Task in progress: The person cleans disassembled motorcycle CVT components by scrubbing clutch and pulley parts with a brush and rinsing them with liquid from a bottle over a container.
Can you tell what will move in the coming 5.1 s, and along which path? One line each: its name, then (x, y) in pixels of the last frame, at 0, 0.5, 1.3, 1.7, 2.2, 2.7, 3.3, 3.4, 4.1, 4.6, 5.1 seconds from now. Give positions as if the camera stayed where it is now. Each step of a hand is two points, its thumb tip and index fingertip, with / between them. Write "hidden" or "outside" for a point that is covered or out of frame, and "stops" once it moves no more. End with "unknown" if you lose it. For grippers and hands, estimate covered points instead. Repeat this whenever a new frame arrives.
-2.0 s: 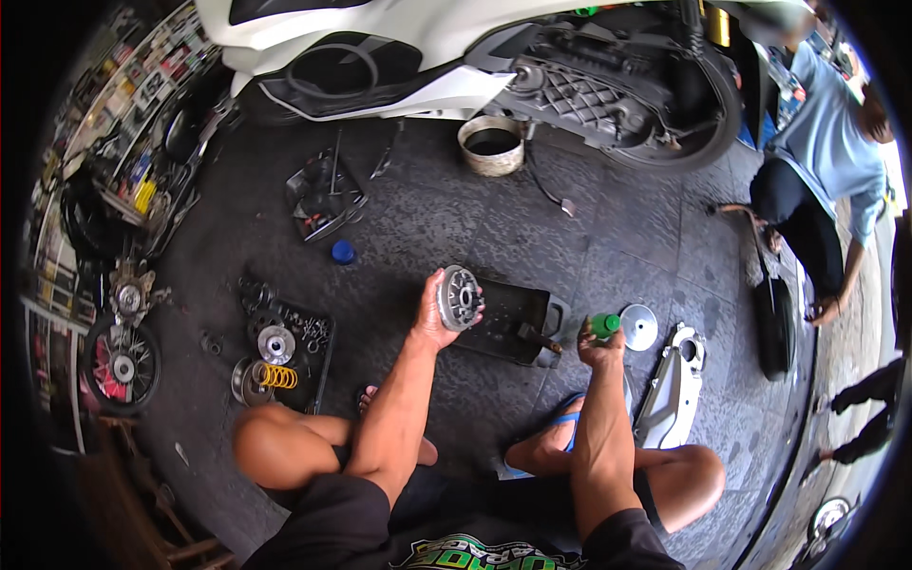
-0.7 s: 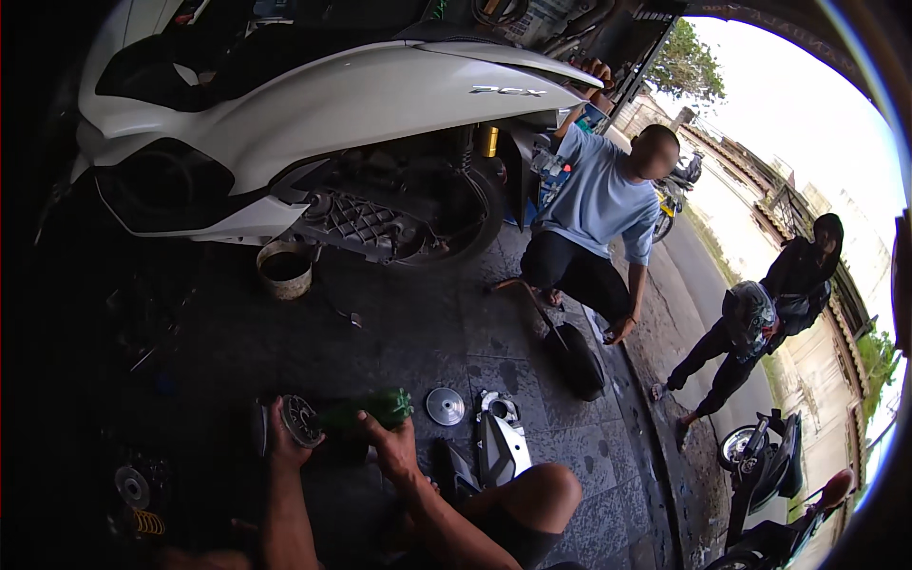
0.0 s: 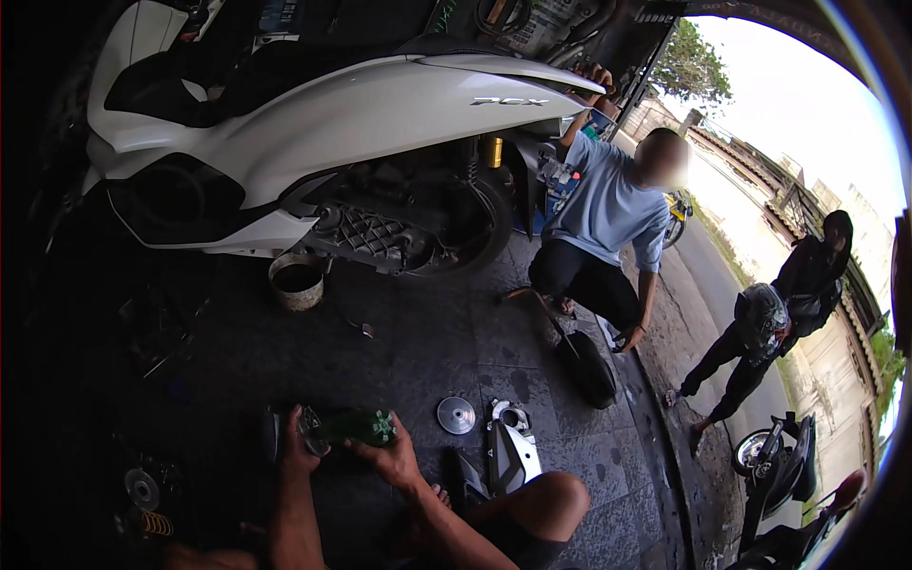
silver variator pulley with roller slots: (312, 432) (316, 436) (317, 428) (312, 432) (316, 426) (316, 425) (312, 423) (311, 423) (305, 421) (312, 425) (296, 417)
green plastic bottle: (356, 427) (352, 429) (362, 423) (369, 424) (365, 420) (360, 428) (365, 421) (363, 423) (363, 428) (376, 419) (377, 417)
left hand: (295, 408)/(311, 412) (304, 413)/(311, 413) (293, 405)/(314, 407) (289, 409)/(318, 412) (288, 403)/(322, 402) (293, 402)/(323, 403) (292, 402)/(316, 401) (293, 402)/(316, 400) (283, 402)/(314, 396) (304, 401)/(308, 404) (269, 392)/(303, 392)
right hand: (352, 440)/(361, 416) (347, 444)/(354, 417) (355, 434)/(367, 409) (363, 431)/(373, 415) (361, 427)/(378, 405) (361, 434)/(374, 415) (364, 429)/(379, 408) (365, 428)/(379, 409) (362, 433)/(375, 415) (371, 425)/(384, 409) (375, 422)/(388, 406)

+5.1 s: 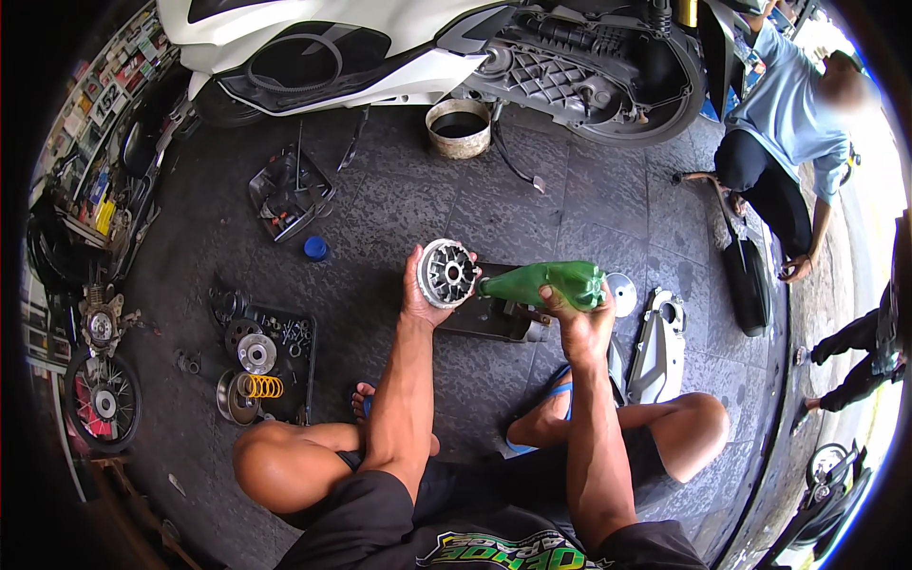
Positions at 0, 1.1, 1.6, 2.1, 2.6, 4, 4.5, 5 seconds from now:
silver variator pulley with roller slots: (446, 274) (454, 274) (456, 278) (465, 285) (457, 272) (478, 263) (503, 270) (470, 278)
green plastic bottle: (546, 284) (538, 291) (534, 286) (561, 265) (544, 287) (542, 268) (566, 272) (525, 284)
left hand: (418, 244)/(459, 246) (426, 242)/(467, 246) (435, 244)/(460, 252) (447, 251)/(484, 256) (424, 242)/(462, 247) (454, 243)/(473, 246) (490, 252)/(501, 258) (453, 263)/(461, 262)
right hand: (544, 289)/(560, 272) (534, 298)/(552, 278) (534, 293)/(554, 275) (567, 271)/(584, 256) (552, 291)/(569, 273) (556, 264)/(579, 241) (563, 279)/(575, 260) (517, 292)/(535, 273)

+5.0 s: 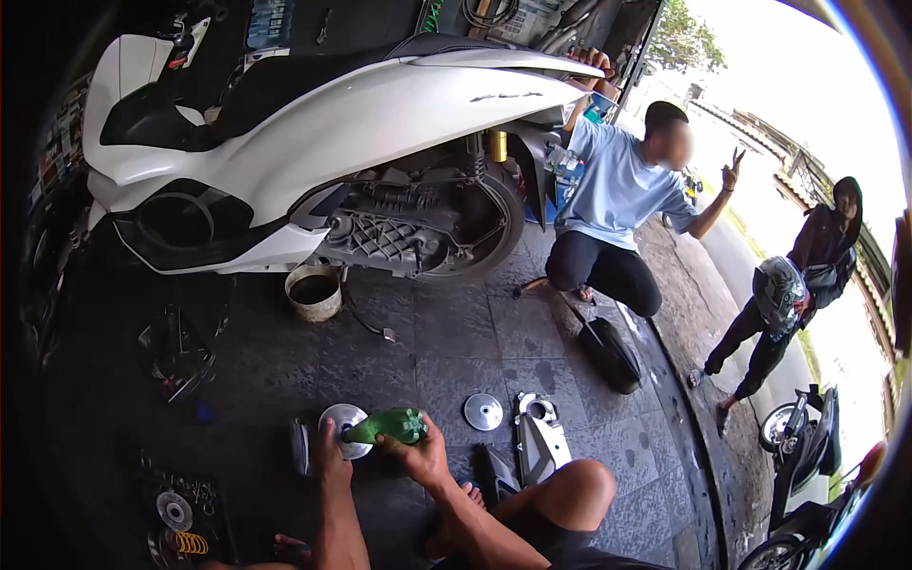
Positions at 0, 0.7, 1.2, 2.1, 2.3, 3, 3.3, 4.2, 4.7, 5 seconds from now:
green plastic bottle: (386, 427) (394, 427) (398, 425) (356, 431) (362, 433) (360, 435) (369, 434) (454, 422) (451, 432) (451, 430)
left hand: (326, 420)/(333, 417) (306, 422)/(319, 426) (306, 419)/(317, 422) (312, 416)/(325, 415) (315, 414)/(331, 416) (312, 412)/(328, 409) (311, 413)/(327, 409) (318, 413)/(326, 421) (331, 400)/(331, 409) (342, 397)/(337, 414)
right hand: (381, 436)/(393, 417) (371, 437)/(385, 411) (372, 432)/(388, 406) (405, 419)/(417, 404) (410, 418)/(424, 402) (413, 414)/(420, 401) (417, 411)/(424, 401) (451, 420)/(444, 421) (457, 427)/(446, 429) (471, 446)/(450, 450)

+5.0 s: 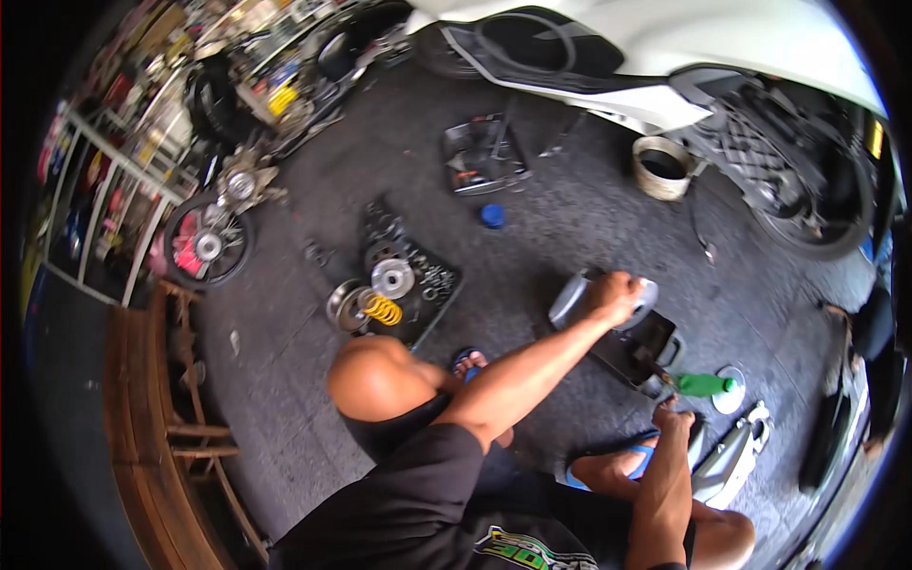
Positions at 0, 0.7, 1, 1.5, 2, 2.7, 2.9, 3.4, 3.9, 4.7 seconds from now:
silver variator pulley with roller slots: (636, 302) (451, 236) (397, 279) (394, 285) (403, 279) stops
silver finned pulley face disc: (730, 390) (730, 390) (730, 390) (730, 390) (730, 390) (731, 384) (776, 355) (692, 265) (672, 279) (631, 285)
left hand: (645, 279)/(627, 291) (461, 223)/(447, 228) (408, 264)/(399, 266) (383, 267)/(379, 267) (452, 232)/(451, 227) (661, 268)/(653, 265) (666, 262)/(659, 260) (685, 252)/(683, 249) (679, 266)/(676, 266) (637, 264)/(633, 274)
right hand: (689, 411)/(673, 398) (649, 407)/(641, 415) (638, 416)/(632, 424) (608, 372)/(621, 377) (777, 389)/(791, 390) (712, 393)/(752, 382) (751, 368)/(792, 354) (677, 312)/(721, 229) (689, 298)/(691, 264) (740, 295)/(753, 294)

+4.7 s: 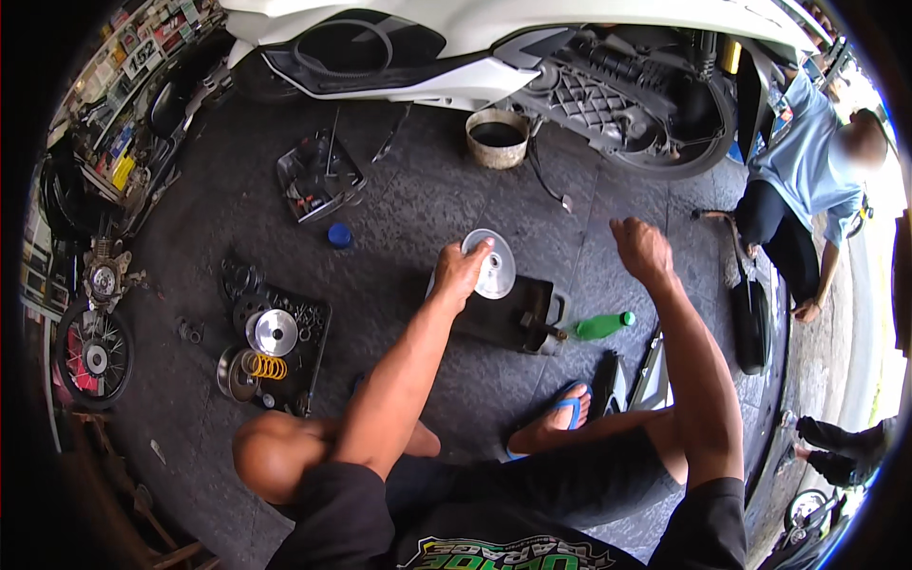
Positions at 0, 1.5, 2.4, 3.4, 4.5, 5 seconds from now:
silver finned pulley face disc: (489, 264) (459, 307) (469, 310) (453, 313) (453, 304) (456, 301)
wooden-handled cleaning brush: (544, 328) (487, 324) (489, 312) (488, 319) (518, 319) (508, 325)
left hand: (488, 241)/(487, 252) (436, 286)/(450, 291) (432, 281)/(465, 291) (441, 286)/(441, 294) (434, 275)/(467, 291) (440, 275)/(473, 287)
right hand: (604, 235)/(617, 229) (495, 347)/(496, 338) (484, 337)/(485, 323) (487, 328)/(491, 318) (518, 313)/(523, 312) (511, 326)/(515, 325)

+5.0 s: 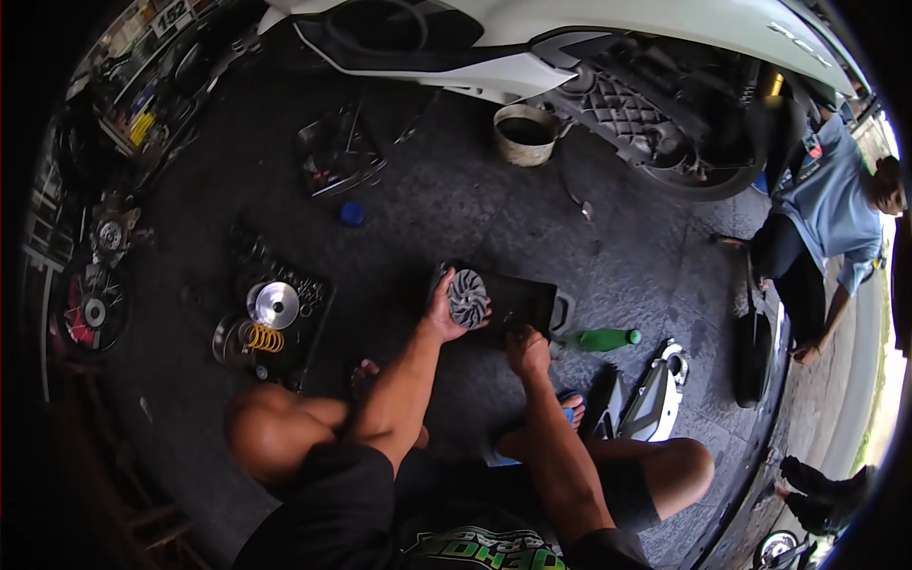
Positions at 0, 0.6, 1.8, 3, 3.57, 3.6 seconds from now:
silver finned pulley face disc: (466, 296) (481, 303) (468, 295) (469, 305) (486, 304) (486, 302)
wooden-handled cleaning brush: (514, 328) (510, 317) (506, 307) (508, 328) (511, 314) (514, 320)
left hand: (453, 268)/(485, 285) (465, 274)/(493, 283) (457, 267)/(489, 283) (453, 272)/(477, 286) (476, 268)/(504, 292) (475, 267)/(503, 289)
right hand: (517, 329)/(522, 328) (519, 318)/(516, 316) (514, 306)/(515, 301) (497, 335)/(500, 326) (517, 311)/(515, 306) (512, 317)/(509, 312)

